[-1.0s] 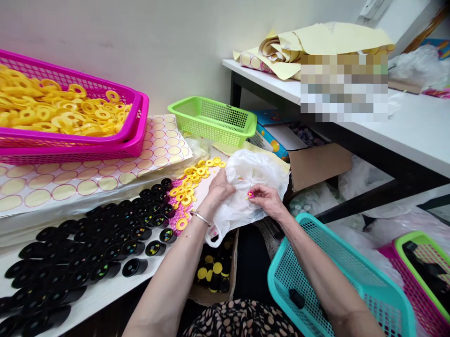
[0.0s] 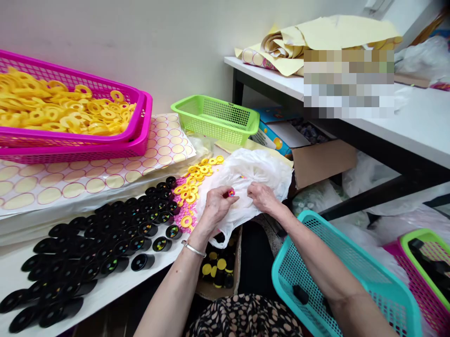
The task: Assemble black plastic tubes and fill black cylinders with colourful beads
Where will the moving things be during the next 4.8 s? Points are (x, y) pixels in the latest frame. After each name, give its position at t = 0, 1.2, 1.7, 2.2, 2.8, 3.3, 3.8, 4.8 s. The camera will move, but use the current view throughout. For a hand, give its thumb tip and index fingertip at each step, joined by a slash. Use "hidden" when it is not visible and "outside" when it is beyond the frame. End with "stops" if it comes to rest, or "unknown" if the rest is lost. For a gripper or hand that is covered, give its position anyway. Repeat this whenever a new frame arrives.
white plastic bag: (247, 183) (241, 191) (241, 191) (241, 191) (239, 187) (238, 181) (248, 184) (249, 176)
small pink tube: (231, 193) (117, 285) (131, 271) (126, 272) (233, 232) (242, 205) (240, 201) (238, 189)
left hand: (238, 197)/(236, 196) (121, 285)/(123, 278) (124, 280)/(135, 270) (138, 275)/(132, 265) (234, 236)/(238, 230) (244, 209)/(243, 208) (240, 204)/(242, 204) (240, 195)/(233, 191)
right hand: (251, 194)/(250, 198) (251, 207)/(253, 203) (256, 206)/(257, 201) (255, 201)/(256, 198) (268, 174)/(272, 170) (263, 171)/(268, 160) (248, 192)/(247, 187) (349, 303)/(330, 283)

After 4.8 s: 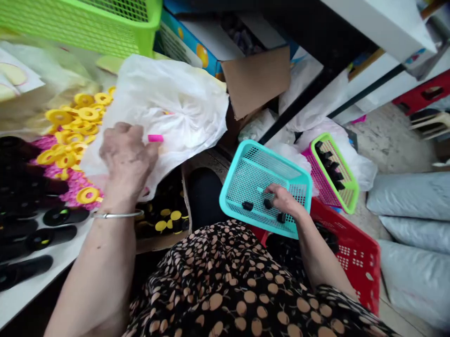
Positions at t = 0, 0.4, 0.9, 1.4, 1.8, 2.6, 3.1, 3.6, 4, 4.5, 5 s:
white plastic bag: (165, 117) (165, 123) (165, 123) (165, 123) (165, 123) (165, 123) (165, 123) (165, 123) (165, 123) (163, 127) (171, 127)
black plastic cylinder: (247, 206) (247, 206) (247, 206) (246, 206) (246, 202) (243, 188) (231, 188) (166, 211) (141, 236) (152, 130) (162, 122)
left hand: (157, 144)/(145, 141) (242, 174)/(235, 173) (245, 193)/(241, 198) (251, 203)/(253, 203) (256, 209)/(259, 206) (230, 186)/(226, 179) (215, 194)/(214, 187) (168, 221)/(150, 207) (135, 245)/(121, 237) (138, 143)/(145, 127) (159, 131)/(160, 120)
right hand: (275, 201)/(264, 194) (290, 207)/(290, 207) (333, 163)/(331, 165) unknown

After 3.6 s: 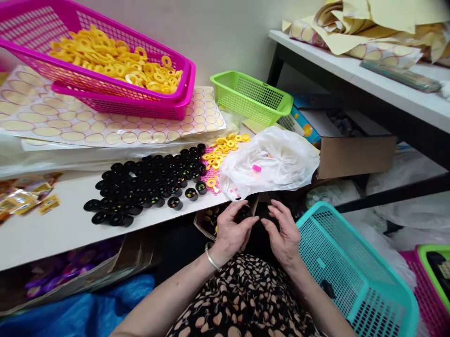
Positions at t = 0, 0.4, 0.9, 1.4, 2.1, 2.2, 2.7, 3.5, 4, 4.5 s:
black plastic cylinder: (243, 213) (219, 220) (259, 159) (262, 155) (259, 154) (255, 152) (244, 142) (253, 151) (252, 153) (256, 152)
left hand: (258, 218)/(250, 203) (230, 221)/(225, 211) (257, 164)/(264, 157) (263, 161)/(266, 155) (260, 160)/(263, 154) (257, 158)/(261, 152) (251, 146)/(249, 137) (254, 156)/(260, 149) (257, 158)/(260, 149) (265, 157)/(261, 148)
right hand: (265, 222)/(266, 208) (267, 182)/(262, 177) (273, 155)/(268, 157) (276, 155)/(275, 155) (276, 151)/(274, 148) (271, 155)/(268, 155) (251, 167)/(250, 167) (265, 155)/(269, 152) (267, 156)/(269, 155) (264, 148)/(261, 150)

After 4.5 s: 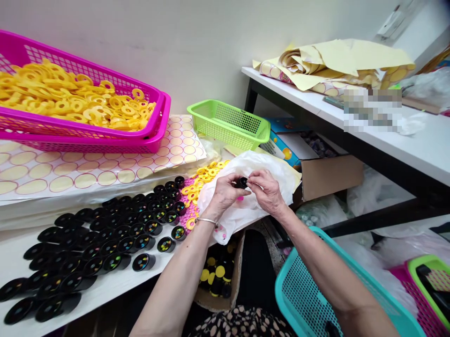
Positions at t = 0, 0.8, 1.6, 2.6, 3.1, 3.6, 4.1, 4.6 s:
left hand: (251, 192)/(246, 181) (238, 185)/(244, 180) (239, 187)/(244, 178) (242, 190)/(247, 182) stops
right hand: (250, 182)/(246, 185) (250, 179)/(256, 180) (248, 174)/(251, 176) (252, 183)/(254, 180) (247, 176)/(248, 175) (253, 177)/(254, 177) (247, 178)/(248, 175) (247, 180)/(250, 175)

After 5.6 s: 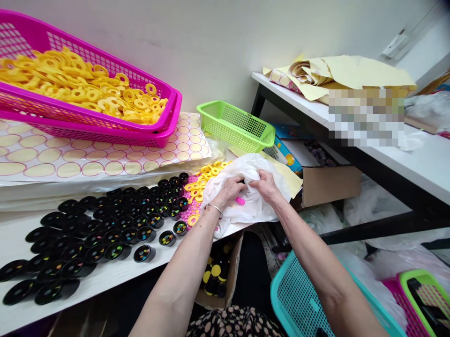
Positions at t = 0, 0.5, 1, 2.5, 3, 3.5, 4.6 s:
white plastic bag: (247, 190) (248, 189) (248, 189) (264, 198) (254, 196) (254, 165) (250, 200)
black plastic cylinder: (241, 183) (241, 182) (241, 181) outside outside outside outside
left hand: (244, 186)/(249, 184) (245, 185)/(250, 184) (245, 183)/(249, 182) (25, 300)/outside unknown
right hand: (251, 182)/(250, 177) (253, 181)/(253, 176) (256, 178)/(257, 175) (265, 214)/(262, 213) (254, 225)/(255, 211) (278, 172)/(279, 177) (252, 209)/(255, 203)

